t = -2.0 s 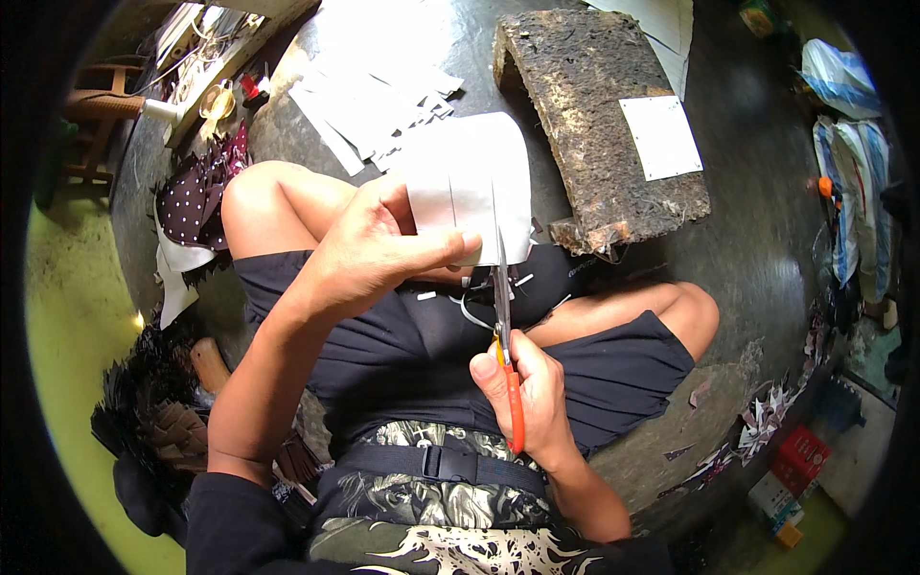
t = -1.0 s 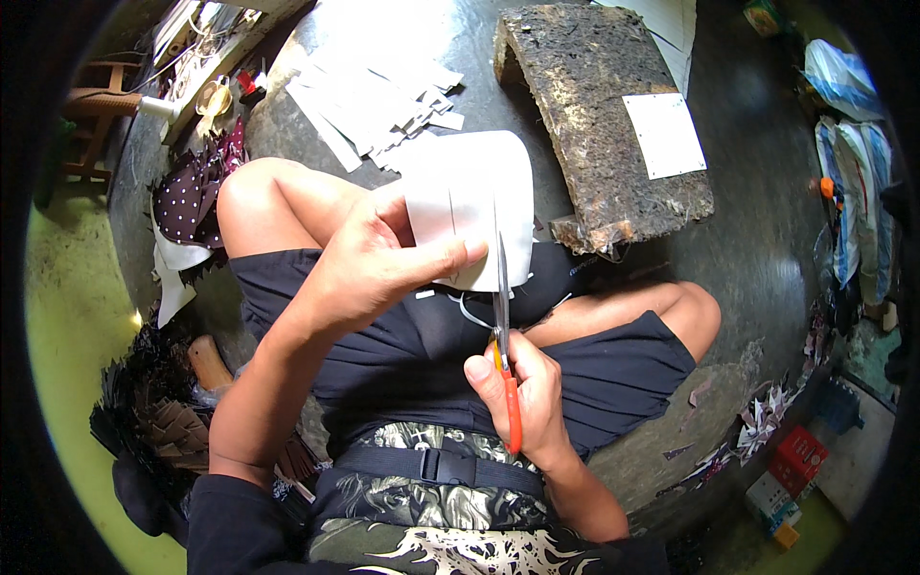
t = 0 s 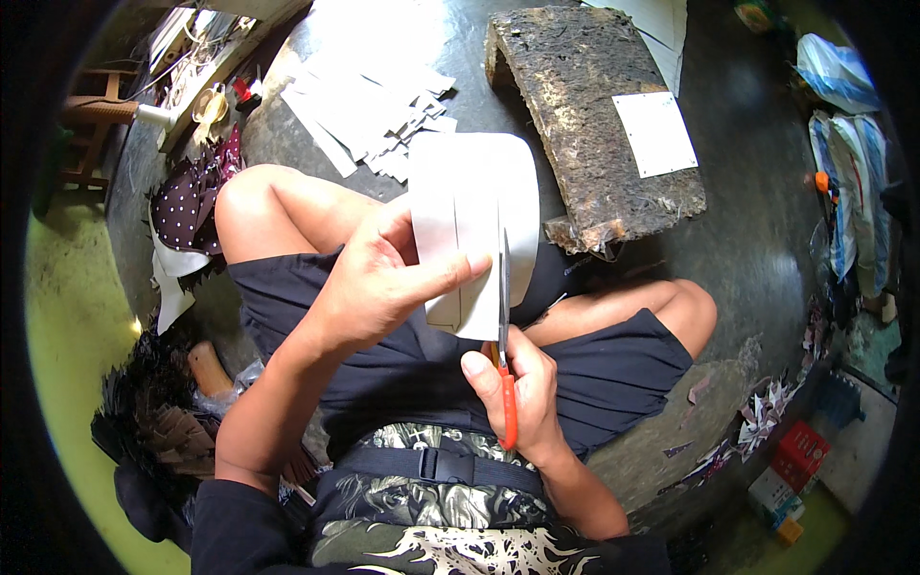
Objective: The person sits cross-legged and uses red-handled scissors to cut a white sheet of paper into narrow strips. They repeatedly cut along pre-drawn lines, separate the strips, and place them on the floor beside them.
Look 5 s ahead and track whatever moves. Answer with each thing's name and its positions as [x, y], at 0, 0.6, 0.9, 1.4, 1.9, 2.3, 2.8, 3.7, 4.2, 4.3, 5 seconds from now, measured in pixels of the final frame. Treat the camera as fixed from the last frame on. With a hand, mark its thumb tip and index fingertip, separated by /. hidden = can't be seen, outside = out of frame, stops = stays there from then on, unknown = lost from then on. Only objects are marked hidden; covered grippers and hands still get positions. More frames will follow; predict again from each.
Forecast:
red-handled scissors: [505, 342] [508, 357] [507, 350] [508, 356] [507, 345] [500, 342] [508, 339] [499, 312] [483, 301] [482, 300] [431, 201]
narrow white paper piece: [473, 227] [466, 234] [475, 238] [469, 236] [476, 246] [467, 229] [483, 250] [466, 263] [443, 259] [442, 259] [383, 193]
left hand: [479, 262]/[481, 212] [481, 279]/[485, 226] [485, 271]/[489, 224] [474, 257]/[480, 208] [487, 276]/[490, 228] [477, 240]/[481, 202] [494, 274]/[498, 232] [483, 228]/[483, 191] [457, 179]/[462, 165] [458, 184]/[463, 169] [380, 91]/[392, 82]
right hand: [461, 357]/[489, 362] [459, 365]/[482, 366] [465, 360]/[474, 338] [471, 364]/[476, 354] [478, 349]/[476, 336] [470, 351]/[487, 358] [476, 342]/[480, 334] [469, 321]/[468, 306] [460, 312]/[457, 302] [457, 308]/[457, 299] [405, 208]/[430, 238]

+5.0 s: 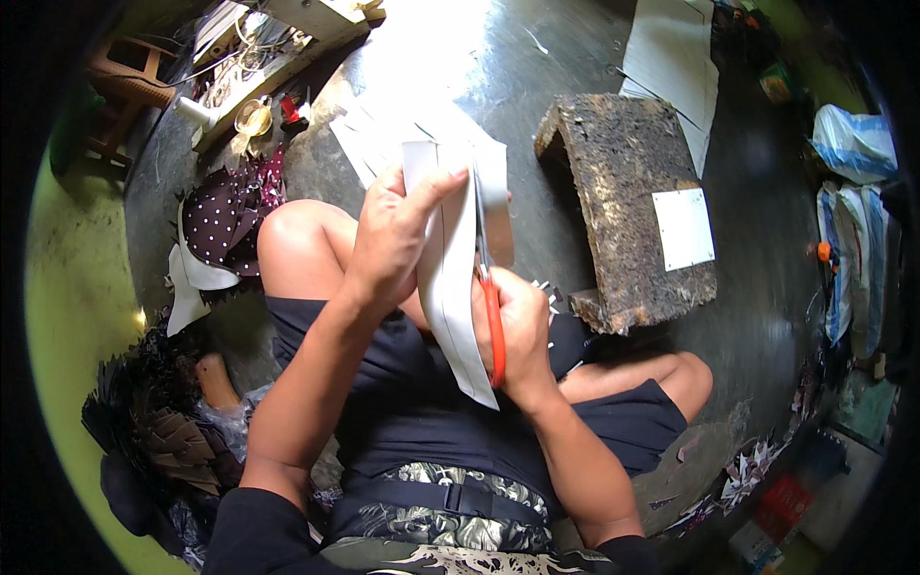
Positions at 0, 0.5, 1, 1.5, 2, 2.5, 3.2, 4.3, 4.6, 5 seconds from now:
red-handled scissors: [486, 276] [406, 128] [501, 184] [572, 346] [532, 399] [521, 398] [523, 398] [528, 399] [529, 405] [524, 406]
narrow white paper piece: [448, 266] [380, 148] [445, 206] [488, 267] [510, 277] [521, 280] [528, 283] [536, 313] [536, 306] [529, 298]
left hand: [459, 168]/[467, 157] [364, 100]/[371, 101] [423, 177]/[445, 178] [497, 305]/[516, 262] [504, 323]/[515, 291] [509, 329]/[523, 296] [518, 319]/[531, 285] [531, 344]/[546, 283] [531, 350]/[546, 282] [524, 320]/[533, 274]
right hand: [463, 280]/[479, 308] [385, 132]/[402, 154] [457, 185]/[467, 177] [558, 352]/[539, 360] [497, 410]/[522, 428] [491, 412]/[512, 424] [485, 412]/[510, 419] [488, 408]/[503, 401] [487, 411]/[505, 415] [490, 413]/[501, 401]

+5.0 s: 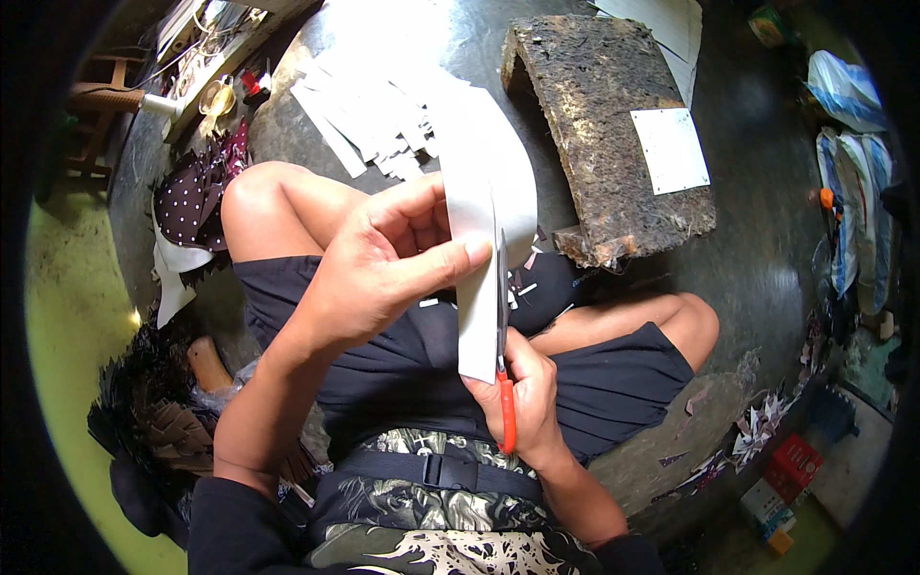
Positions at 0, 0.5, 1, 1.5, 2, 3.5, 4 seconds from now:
red-handled scissors: [503, 355] [508, 357] [508, 346] [510, 356] [508, 349] [511, 353] [513, 338]
narrow white paper piece: [486, 223] [492, 238] [493, 245] [493, 250] [501, 241] [501, 267] [497, 282]
left hand: [480, 247]/[490, 198] [492, 283]/[507, 214] [496, 265]/[508, 197] [494, 268]/[500, 187] [487, 257]/[488, 176] [496, 252]/[497, 189] [505, 238]/[514, 239]
right hand: [464, 365]/[478, 351] [481, 360]/[481, 356] [483, 350]/[480, 330] [468, 355]/[488, 365] [472, 353]/[479, 334] [476, 351]/[488, 366] [474, 349]/[488, 340]

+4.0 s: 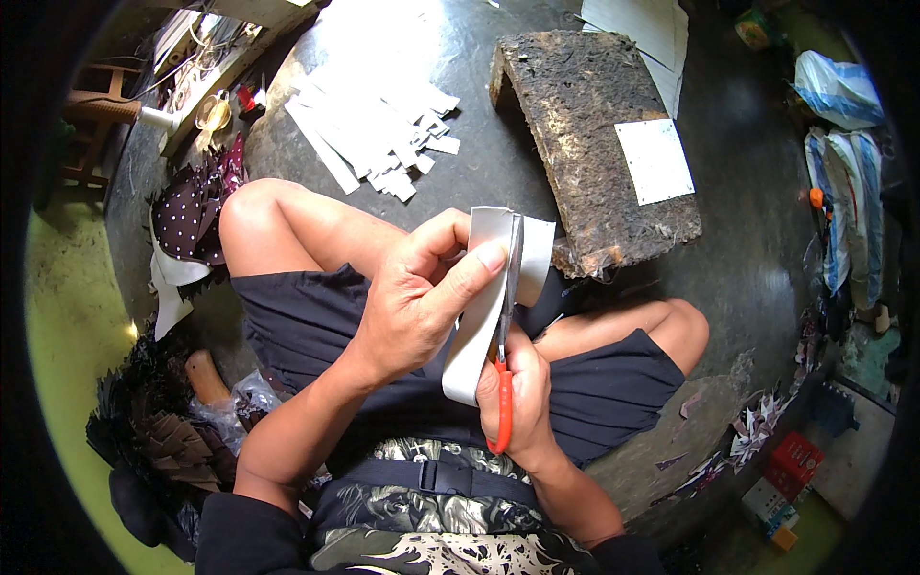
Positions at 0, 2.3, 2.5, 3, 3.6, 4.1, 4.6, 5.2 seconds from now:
red-handled scissors: [503, 348] [633, 383] [632, 386] [627, 388] [625, 399] [630, 393] [627, 395] [628, 424]
narrow white paper piece: [486, 295] [468, 166] [414, 103] hidden hidden hidden hidden hidden
large lined white sheet: [635, 23] [635, 23] [635, 23] [635, 23] [635, 23] [738, 13] [792, 24] [707, 175]
left hand: [493, 253]/[501, 253] [431, 90]/[435, 88] [367, 53]/[369, 55] [487, 15]/[482, 11] [583, 19]/[570, 19] [588, 9]/[580, 10] outside [535, 240]/[536, 221]
right hand: [466, 359]/[479, 350] [625, 376]/[610, 402] [624, 377]/[610, 404] [613, 385]/[604, 411] [615, 402]/[604, 414] [614, 393]/[604, 402] [613, 393]/[603, 411] [613, 415]/[596, 430]

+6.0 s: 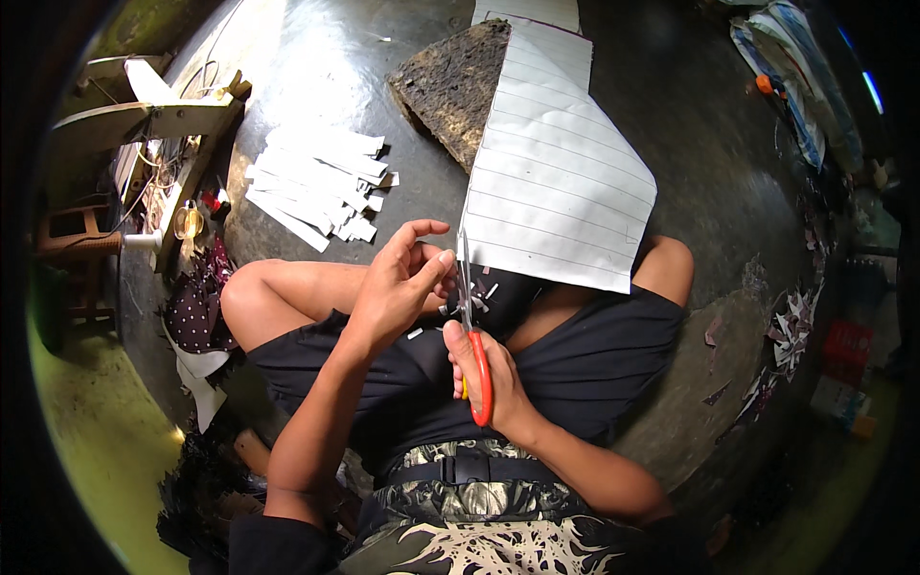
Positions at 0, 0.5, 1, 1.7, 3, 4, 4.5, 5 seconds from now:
red-handled scissors: [470, 338] [463, 337] [668, 233] [687, 335] [686, 298] [519, 330] [521, 329] [510, 313]
large lined white sheet: [553, 180] [549, 181] [563, 174] [577, 271] [535, 201] stops
left hand: [451, 255]/[447, 232] [431, 248]/[430, 227] [505, 189]/[505, 181] [525, 123]/[506, 155] [418, 198]/[455, 208] [430, 232]/[480, 241] [438, 230]/[478, 240] [433, 229]/[474, 237]
right hand: [452, 328]/[457, 363] [442, 341]/[464, 368] [649, 222]/[651, 236] [642, 367]/[667, 344] [653, 305]/[666, 308] [494, 333]/[537, 367] [496, 333]/[540, 366] [488, 303]/[523, 352]

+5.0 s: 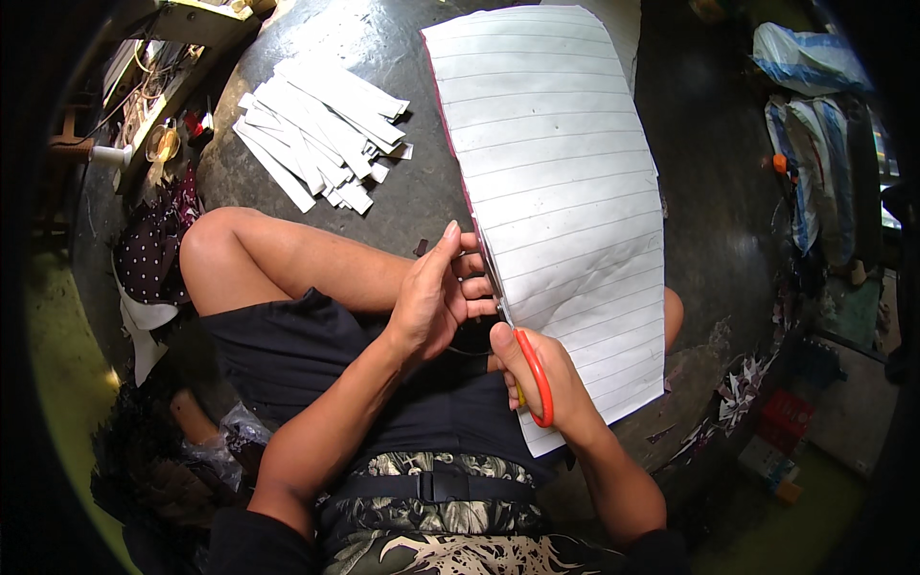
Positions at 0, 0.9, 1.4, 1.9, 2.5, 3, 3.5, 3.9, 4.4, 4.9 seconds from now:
red-handled scissors: [515, 338] [516, 334] [509, 317] [504, 301] [505, 281] [506, 277] [506, 282] [498, 294] [520, 331] [525, 316]
large lined white sheet: [563, 218] [564, 217] [565, 217] [561, 209] [561, 207] [563, 209] [562, 205] [555, 201] stops
left hand: [450, 224]/[489, 243] [453, 208]/[483, 225] [465, 218]/[472, 224] [462, 222]/[470, 230] [452, 221]/[461, 229] [475, 251]/[477, 252] [439, 144]/[465, 158] [461, 163]/[476, 182] [474, 188]/[473, 202] [462, 202]/[470, 208]
right hand: [497, 325]/[516, 378] [497, 320]/[510, 376] [487, 299]/[504, 361] [480, 286]/[499, 345] [489, 253]/[500, 329] [484, 249]/[501, 321] [479, 270]/[515, 331] [471, 298]/[504, 338] [503, 339]/[530, 387] [518, 306]/[516, 371]

